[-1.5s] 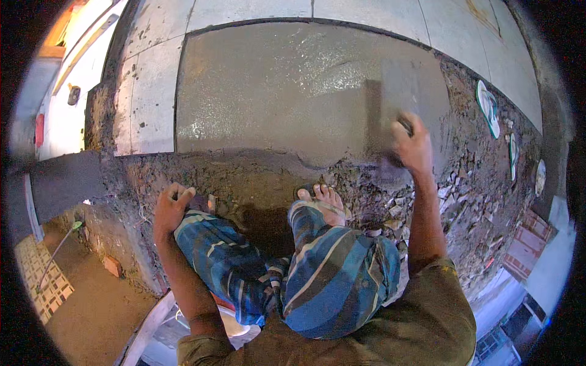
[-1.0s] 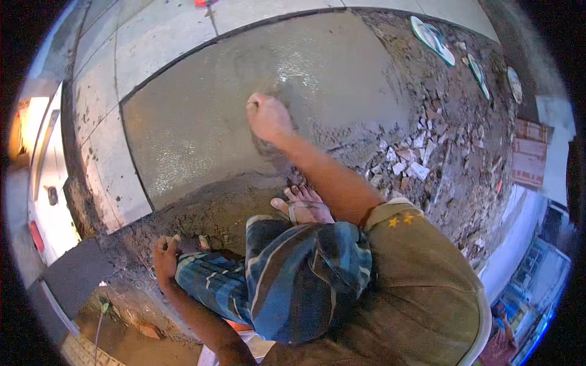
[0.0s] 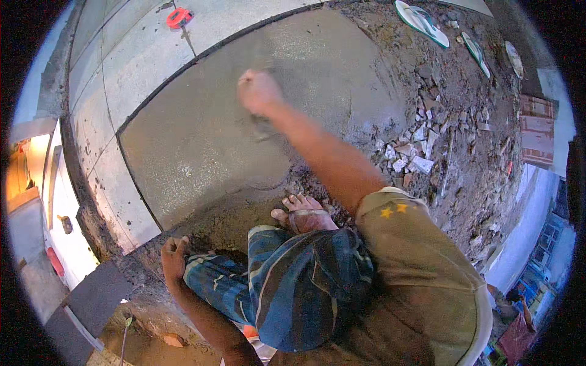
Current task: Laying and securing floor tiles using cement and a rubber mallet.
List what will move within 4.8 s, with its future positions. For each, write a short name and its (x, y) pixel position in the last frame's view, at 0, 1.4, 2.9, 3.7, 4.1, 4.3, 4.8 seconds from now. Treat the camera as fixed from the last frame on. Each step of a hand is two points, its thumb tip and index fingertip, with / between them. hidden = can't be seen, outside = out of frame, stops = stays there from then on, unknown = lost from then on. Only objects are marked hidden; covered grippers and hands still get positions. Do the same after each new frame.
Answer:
rectangular steel finishing float: (261, 94) (268, 170) (356, 112) (353, 117) (344, 84) (288, 79) (230, 153)
right hand: (243, 84)/(244, 85) (275, 175)/(285, 165) (353, 122)/(358, 115) (355, 122)/(360, 117) (344, 78)/(353, 75) (283, 72)/(291, 67) (240, 155)/(246, 142)

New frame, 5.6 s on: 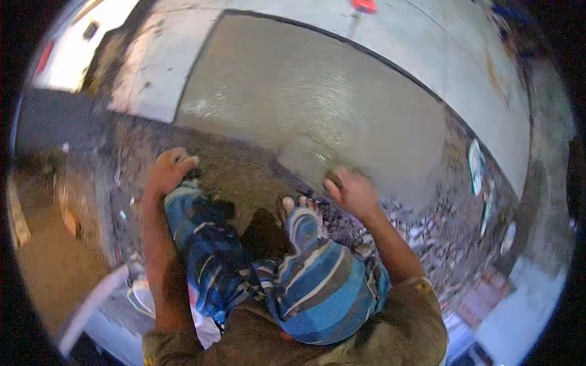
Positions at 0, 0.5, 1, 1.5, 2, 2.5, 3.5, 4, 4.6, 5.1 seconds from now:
rectangular steel finishing float: (320, 169) (382, 170) (372, 136) (439, 192) (449, 209) hidden hidden hidden (436, 212) (436, 212)
orange cement bucket with yellow handle: (194, 297) (194, 297) (194, 297) (194, 297) (194, 297) (194, 297) (176, 290) (180, 286) (192, 276) (218, 251)
wooden-handled scoop trowel: hidden hidden hidden hidden hidden hidden (206, 282) (214, 271) (209, 250) (241, 118)
left hand: (193, 160)/(183, 165) (196, 151)/(181, 158) (210, 144)/(194, 149) (206, 143)/(191, 145) (211, 144)/(197, 145) (230, 300)/(226, 299) (201, 317)/(194, 300) (198, 310)/(197, 302) (193, 306)/(195, 299) (215, 289)/(216, 286)
right hand: (329, 184)/(336, 176) (380, 180)/(385, 181) (372, 142)/(375, 139) (438, 188)/(437, 191) (445, 205)/(457, 206) (297, 152)/(293, 137) (203, 282)/(210, 273) (243, 282)/(243, 269) (254, 269)/(248, 252) (283, 135)/(283, 125)

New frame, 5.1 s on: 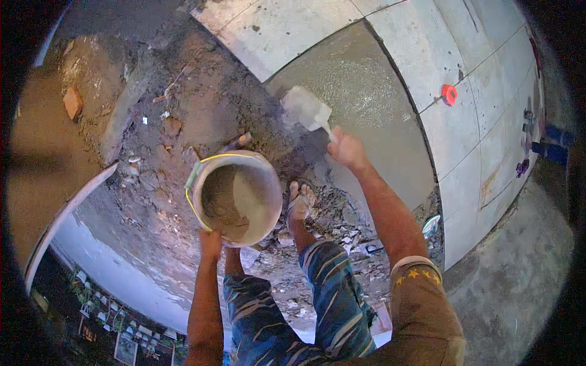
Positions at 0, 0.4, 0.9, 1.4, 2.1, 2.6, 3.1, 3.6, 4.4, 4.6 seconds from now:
wooden-handled scoop trowel: (309, 110) (351, 62) (356, 57) (304, 96) (311, 69) (314, 61) (312, 75) (333, 81) (324, 123) (319, 145)
left hand: (219, 227)/(217, 223) (218, 223)/(216, 215) (221, 220)/(220, 213) (218, 221)/(214, 208) (224, 213)/(221, 202) (209, 219)/(208, 210) (215, 217)/(212, 205) (210, 219)/(207, 204) (214, 214)/(208, 202) (210, 214)/(205, 205)
right hand: (332, 146)/(336, 138) (359, 97)/(364, 90) (363, 92)/(370, 88) (319, 137)/(323, 130) (298, 93)/(298, 95) (309, 80)/(306, 82) (305, 99)/(303, 101) (322, 107)/(320, 111) (310, 150)/(314, 152) (317, 183)/(323, 179)

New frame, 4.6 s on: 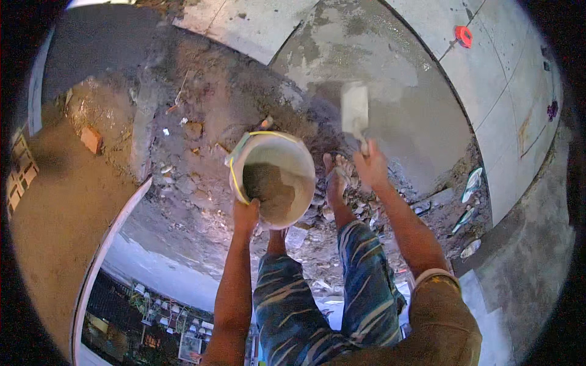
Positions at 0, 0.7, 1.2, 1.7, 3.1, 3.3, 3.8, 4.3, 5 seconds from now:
orange cement bucket with yellow handle: (273, 179) (275, 186) (283, 156) (276, 161) (260, 168) (283, 167) (288, 167) (282, 165) (307, 159)
wooden-handled scoop trowel: (355, 112) (302, 195) (355, 145) (363, 132) (388, 49) (396, 48) (384, 29) (427, 95) (456, 123)
left hand: (258, 199)/(253, 191) (255, 215)/(236, 189) (252, 193)/(246, 182) (268, 198)/(266, 195) (268, 210)/(261, 205) (285, 207)/(281, 202) (306, 214)/(301, 201) (288, 201)/(289, 198) (294, 192)/(296, 189)
right hand: (360, 151)/(366, 145) (329, 204)/(326, 184) (364, 178)/(367, 169) (374, 171)/(377, 165) (371, 59)/(364, 64) (382, 68)/(385, 72) (370, 46)/(369, 50) (409, 108)/(406, 111) (429, 130)/(429, 129)

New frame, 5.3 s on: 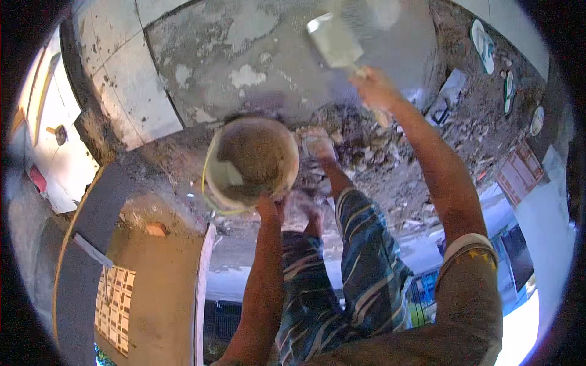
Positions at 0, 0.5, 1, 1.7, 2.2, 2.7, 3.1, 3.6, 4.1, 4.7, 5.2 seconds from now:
orange cement bucket with yellow handle: (251, 163) (280, 174) (265, 174) (308, 176) (330, 159) (278, 193) (271, 199) (314, 165) (323, 164) (270, 171) (260, 182)
wooden-handled scoop trowel: (336, 43) (299, 184) (339, 117) (336, 174) (374, 137) (380, 70) (336, 50) (389, 102) (341, 160) (299, 172) (282, 184)
left hand: (275, 191)/(274, 183) (269, 213)/(260, 202) (256, 209)/(257, 206) (296, 212)/(293, 205) (315, 193)/(313, 188) (279, 227)/(280, 225) (272, 229)/(273, 228) (303, 202)/(304, 201) (306, 200)/(301, 196) (268, 208)/(268, 207) (276, 209)/(275, 206)
right hand: (350, 84)/(351, 85) (320, 180)/(317, 166) (337, 153)/(343, 144) (355, 182)/(357, 176) (392, 170)/(396, 162) (371, 98)/(374, 95) (345, 78)/(348, 73) (393, 134)/(396, 130) (355, 184)/(360, 174) (323, 185)/(324, 177) (316, 210)/(322, 198)

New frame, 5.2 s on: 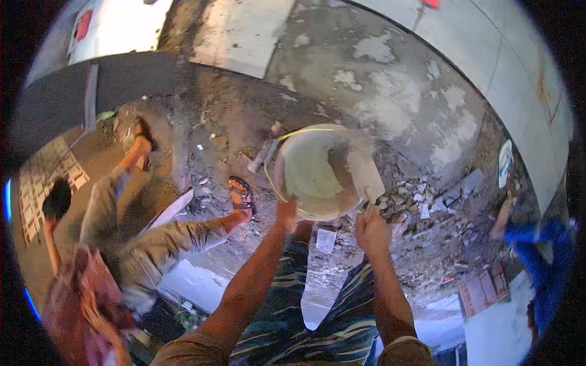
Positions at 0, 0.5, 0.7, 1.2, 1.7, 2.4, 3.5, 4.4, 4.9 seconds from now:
orange cement bucket with yellow handle: (319, 172) (338, 189) (338, 184) (369, 190) (369, 196) (400, 233) (420, 261) (461, 270) hidden
wooden-handled scoop trowel: (364, 174) (203, 123) hidden hidden hidden hidden hidden hidden hidden
left hand: (315, 204)/(313, 201) (320, 213)/(319, 210) (316, 211)/(318, 212) (340, 210)/(341, 206) (341, 217)/(338, 208) (357, 261)/(357, 259) (394, 279)/(394, 272) (441, 285)/(442, 278) (494, 330)/(499, 331)
right hand: (367, 217)/(376, 211) (309, 187)/(316, 183) (344, 199)/(350, 194) (356, 194)/(362, 188) (394, 190)/(392, 184) (484, 147)/(482, 142) (424, 282)/(421, 277) (445, 330)/(447, 329) (483, 330)/(486, 334)

